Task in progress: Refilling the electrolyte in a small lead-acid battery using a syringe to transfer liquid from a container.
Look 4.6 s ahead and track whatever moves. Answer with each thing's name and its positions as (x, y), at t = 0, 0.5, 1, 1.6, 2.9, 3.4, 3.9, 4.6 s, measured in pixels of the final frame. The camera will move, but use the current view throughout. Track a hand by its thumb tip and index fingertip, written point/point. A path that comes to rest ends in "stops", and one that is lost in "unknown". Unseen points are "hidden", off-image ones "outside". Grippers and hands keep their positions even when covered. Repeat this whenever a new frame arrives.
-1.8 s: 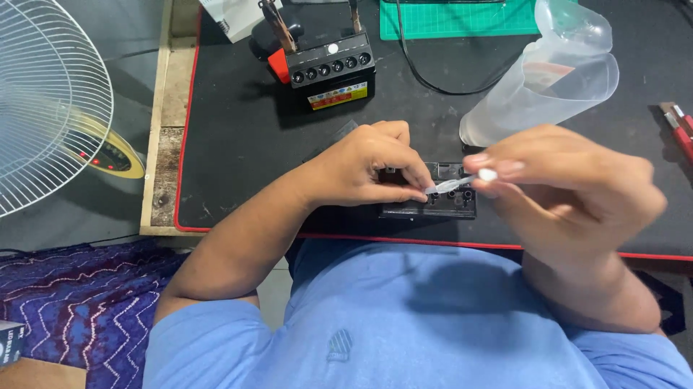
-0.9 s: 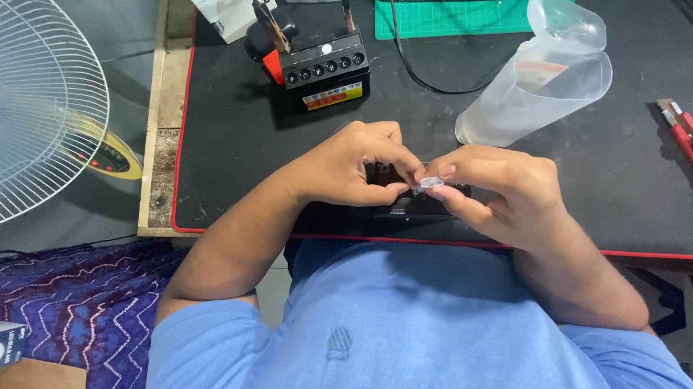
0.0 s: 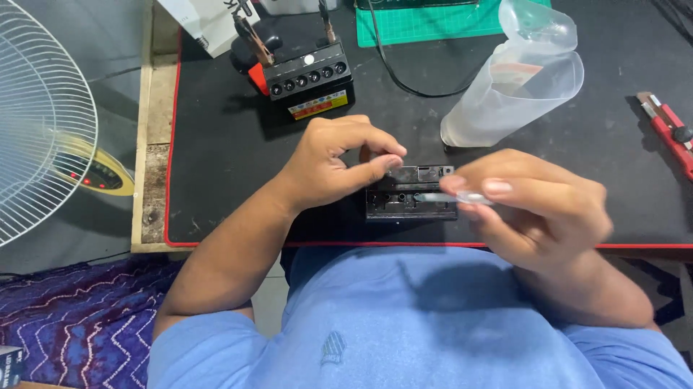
clear plastic syringe: (453, 198) (516, 217) (679, 14) (601, 8) (583, 19) (577, 35) (497, 165) (471, 180)
left hand: (397, 160)/(401, 157) (455, 209)/(440, 208) (513, 118)/(498, 125) (591, 31)/(574, 15) (564, 41)/(574, 25) (593, 27)/outside (428, 95)/(448, 94) (372, 155)/(383, 153)
right hand: (466, 196)/(491, 187) (563, 238)/(586, 227) outside (603, 12)/(608, 2) (590, 14)/(603, 1) (617, 72)/(610, 37) (532, 180)/(545, 148) (485, 180)/(514, 177)

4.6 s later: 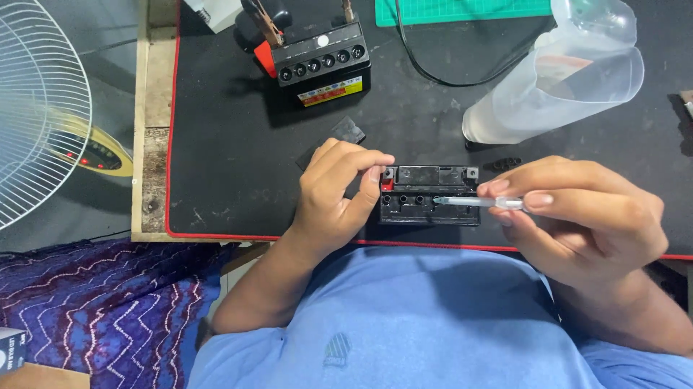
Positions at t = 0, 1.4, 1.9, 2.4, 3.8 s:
clear plastic syringe: (482, 202) (445, 196) (452, 193) (435, 202) (429, 189)
left hand: (376, 166)/(388, 164) (417, 200)/(429, 191) (381, 165)/(395, 166) (387, 168)/(399, 169) (418, 201)/(425, 186)
right hand: (498, 203)/(530, 205) (454, 202)/(465, 191) (468, 190)/(484, 181) (451, 206)/(451, 198) (438, 191)/(442, 185)

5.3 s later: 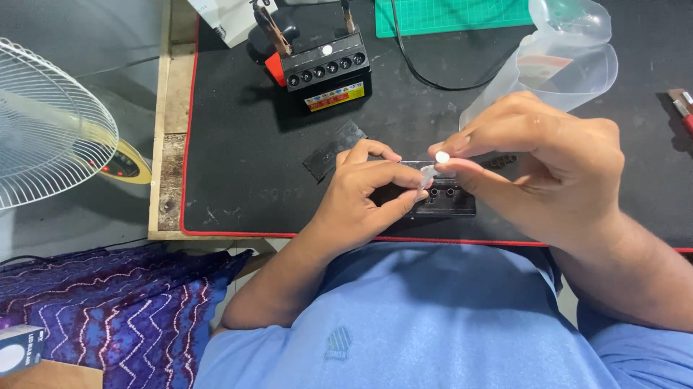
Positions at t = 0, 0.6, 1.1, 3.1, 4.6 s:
clear plastic syringe: (429, 173) (433, 174) (429, 174) (674, 38) (440, 181)
left hand: (419, 196)/(421, 193) (421, 197)/(419, 191) (422, 194)/(420, 189) (380, 168)/(390, 160) (388, 171)/(394, 168)
right hand: (436, 162)/(460, 155) (458, 146)/(473, 140) (428, 188)/(417, 155) outside (456, 177)/(456, 161)

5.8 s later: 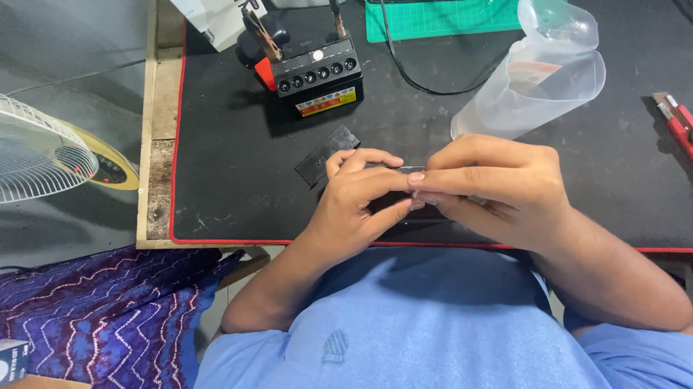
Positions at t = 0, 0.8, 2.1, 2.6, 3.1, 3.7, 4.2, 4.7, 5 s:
clear plastic syringe: (417, 189) (422, 189) (423, 187) (425, 186) (544, 108) (588, 47) (578, 62) (581, 61) (641, 51)
left hand: (413, 200)/(421, 195) (415, 201)/(419, 196) (414, 199)/(414, 196) (367, 189)/(388, 151) (355, 184)/(383, 147) (363, 186)/(388, 154) (365, 185)/(391, 156) (366, 185)/(391, 155) (371, 183)/(392, 157)
right hand: (424, 189)/(414, 182) (428, 193)/(441, 180) (425, 200)/(420, 170) (424, 193)/(423, 167) (526, 111)/(561, 95) (654, 10)/(638, 25) (578, 50)/(636, 23) (600, 39)/(637, 33) outside/(680, 25)

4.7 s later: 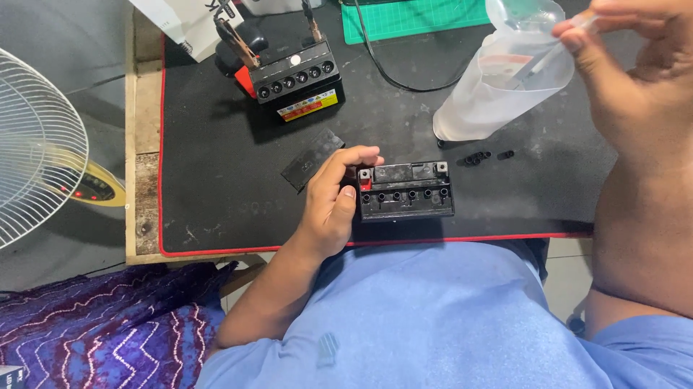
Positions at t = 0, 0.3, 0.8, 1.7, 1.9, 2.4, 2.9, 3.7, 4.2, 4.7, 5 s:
clear plastic syringe: (554, 50) (614, 36) (483, 169) (409, 190) (406, 189) (405, 186) (406, 187) (406, 185) (409, 182) stops
left hand: (351, 186)/(375, 154) (356, 183)/(376, 156) (352, 182)/(376, 158) (396, 205)/(402, 183) (370, 193)/(399, 177) (400, 197)/(401, 192) (395, 195)/(404, 189) stops
right hand: (571, 26)/(606, 19) (674, 17)/(649, 9) (501, 161)/(544, 149) (409, 196)/(413, 180) (405, 195)/(406, 181) (415, 189)/(408, 181) (410, 186)/(414, 177) (407, 187)/(436, 162) (410, 183)/(448, 156) (436, 160)/(469, 149) (442, 168)/(472, 143)

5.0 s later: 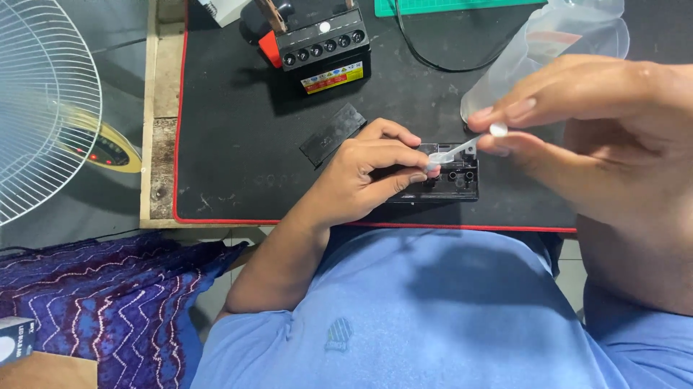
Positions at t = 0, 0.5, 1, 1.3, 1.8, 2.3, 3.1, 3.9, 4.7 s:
left hand: (421, 174)/(433, 168) (416, 174)/(427, 170) (418, 175)/(431, 167) (419, 176)/(430, 167) (421, 176)/(432, 168) (422, 177)/(432, 168) (423, 175)/(434, 170) (422, 177)/(432, 169) (409, 171)/(415, 141)
right hand: (478, 145)/(517, 117) (436, 175)/(439, 139) (440, 169)/(445, 144) (449, 159)/(446, 145) (454, 154)/(466, 143) (456, 147)/(480, 132) (465, 133)/(504, 122) (475, 136)/(516, 118) (444, 176)/(489, 115)

